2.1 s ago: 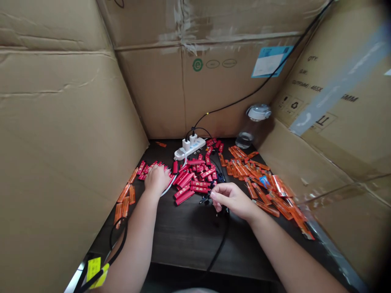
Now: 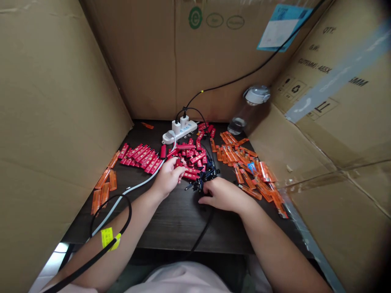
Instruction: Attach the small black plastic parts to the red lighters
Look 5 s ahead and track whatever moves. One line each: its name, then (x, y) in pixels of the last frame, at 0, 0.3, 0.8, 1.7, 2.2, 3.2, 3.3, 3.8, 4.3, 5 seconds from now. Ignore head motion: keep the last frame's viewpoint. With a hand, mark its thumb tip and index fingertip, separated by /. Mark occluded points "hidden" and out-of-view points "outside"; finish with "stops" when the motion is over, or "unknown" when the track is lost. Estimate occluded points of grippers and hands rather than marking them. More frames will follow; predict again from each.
red lighter: (178, 164) (179, 164) (183, 172) (186, 179) (189, 183) (192, 179) (193, 179) (193, 179) (193, 180) (195, 183)
small black plastic part: hidden hidden (203, 182) (198, 175) (199, 176) (200, 175) (198, 175) (198, 178) stops
left hand: (187, 168)/(185, 165) (188, 168)/(186, 167) (196, 175)/(193, 175) (197, 178)/(199, 175) (196, 180)/(200, 175) (198, 181)/(200, 168) (198, 181)/(201, 169) (196, 181)/(200, 167) (197, 182)/(203, 169) (198, 186)/(207, 170)
right hand: (201, 202)/(207, 198) (203, 197)/(208, 199) (201, 183)/(205, 188) (199, 179)/(199, 177) (202, 175)/(203, 180) (202, 177)/(202, 180) (201, 178)/(200, 181) (201, 180)/(198, 181) (201, 181)/(197, 181) (203, 185)/(202, 188)

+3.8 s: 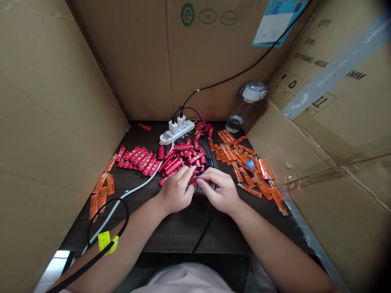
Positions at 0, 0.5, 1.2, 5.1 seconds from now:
red lighter: (192, 180) (191, 181) (194, 184) (180, 172)
right hand: (199, 181)/(196, 182) (199, 182)/(195, 182) (201, 186)/(200, 189) (209, 180)/(212, 182)

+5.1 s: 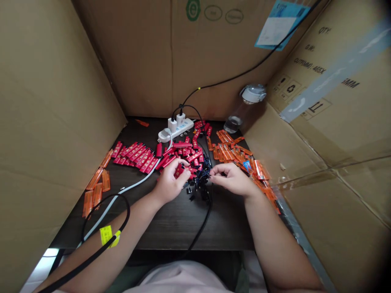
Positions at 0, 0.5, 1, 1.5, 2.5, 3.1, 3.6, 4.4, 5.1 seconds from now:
red lighter: (179, 170) (183, 178) (186, 181) (186, 175) (191, 176) (192, 178) (187, 177) (186, 183) (193, 173)
small black plastic part: (209, 176) (195, 174) (193, 174) (197, 167) hidden hidden hidden (197, 169) (198, 168)
left hand: (193, 174)/(191, 170) (196, 177)/(197, 173) (193, 178)/(196, 176) (191, 176)/(194, 168) (191, 178)/(194, 172) (189, 181)/(192, 184) (192, 179)/(195, 177) (195, 173)/(193, 166) (198, 177)/(196, 168)
right hand: (208, 178)/(209, 180) (197, 178)/(195, 177) (197, 174)/(192, 175) (203, 169)/(197, 166) (199, 177)/(190, 167) (195, 180)/(186, 169) (193, 182)/(185, 167) (205, 173)/(202, 165) (201, 173)/(202, 167)

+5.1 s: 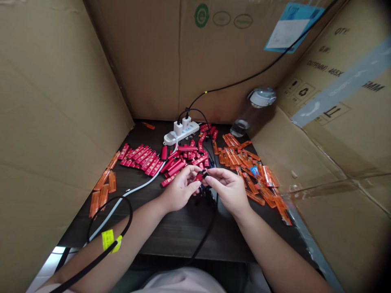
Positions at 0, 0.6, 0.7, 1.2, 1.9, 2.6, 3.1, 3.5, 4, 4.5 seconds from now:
red lighter: (198, 178) (200, 178) (200, 178) (200, 177) (199, 180) (198, 181) (193, 181) (174, 177) (163, 172) (155, 153)
left hand: (204, 182)/(202, 173) (204, 182)/(203, 173) (204, 182)/(203, 173) (204, 182)/(203, 173) (203, 183)/(204, 175) (202, 185)/(205, 176) (201, 177)/(199, 170) (182, 162)/(181, 172) (170, 163)/(167, 172) (162, 151)/(159, 153)
right hand: (206, 179)/(208, 172) (207, 178)/(207, 174) (207, 178)/(208, 174) (206, 179)/(206, 177) (204, 181)/(202, 184) (203, 183)/(203, 187) (205, 180)/(205, 175) (207, 177)/(205, 173) (204, 177)/(203, 174) (202, 178)/(200, 177)

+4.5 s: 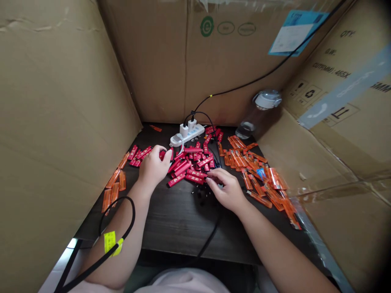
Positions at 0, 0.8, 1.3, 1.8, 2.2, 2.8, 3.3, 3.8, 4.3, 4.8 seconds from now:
red lighter: hidden (174, 162) (170, 160) (180, 167) (183, 168) (189, 173) (192, 176) (190, 176) (198, 174) (198, 176)
left hand: (169, 152)/(166, 154) (175, 163)/(175, 165) (175, 159)/(175, 160) (190, 164)/(186, 172) (190, 164)/(186, 175) (202, 172)/(195, 179) (206, 176)/(199, 181) (204, 175)/(203, 181) (201, 175)/(203, 168) (203, 178)/(204, 171)
right hand: (208, 178)/(206, 177) (208, 179)/(205, 177) (211, 177)/(209, 177) (197, 194)/(192, 192) (196, 194)/(193, 194) (209, 180)/(206, 176) (210, 182)/(208, 173) (210, 177)/(209, 178) (218, 174)/(216, 175) (215, 175)/(213, 176)

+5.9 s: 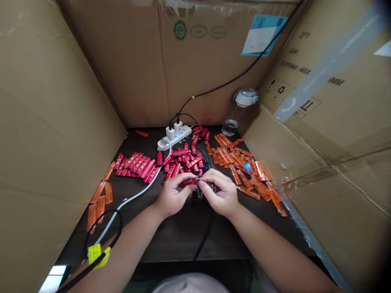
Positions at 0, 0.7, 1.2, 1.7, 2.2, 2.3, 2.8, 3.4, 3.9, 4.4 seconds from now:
red lighter: (189, 181) (193, 185) (193, 185) (194, 185) (196, 185) (196, 186) (196, 187) (196, 187) (195, 185) (195, 184)
left hand: (197, 185)/(196, 178) (198, 189)/(202, 183) (199, 189)/(204, 183) (199, 189)/(205, 183) (201, 190)/(207, 186) (201, 190)/(206, 187) (200, 191)/(206, 187) (200, 192)/(204, 191) (199, 189)/(205, 183) (198, 189)/(206, 180)
right hand: (202, 182)/(199, 184) (203, 186)/(202, 189) (202, 186)/(201, 189) (202, 187)/(202, 190) (204, 185)/(203, 189) (203, 185)/(203, 189) (203, 185)/(203, 190) (203, 187)/(203, 191) (202, 184)/(200, 188) (203, 187)/(199, 186)

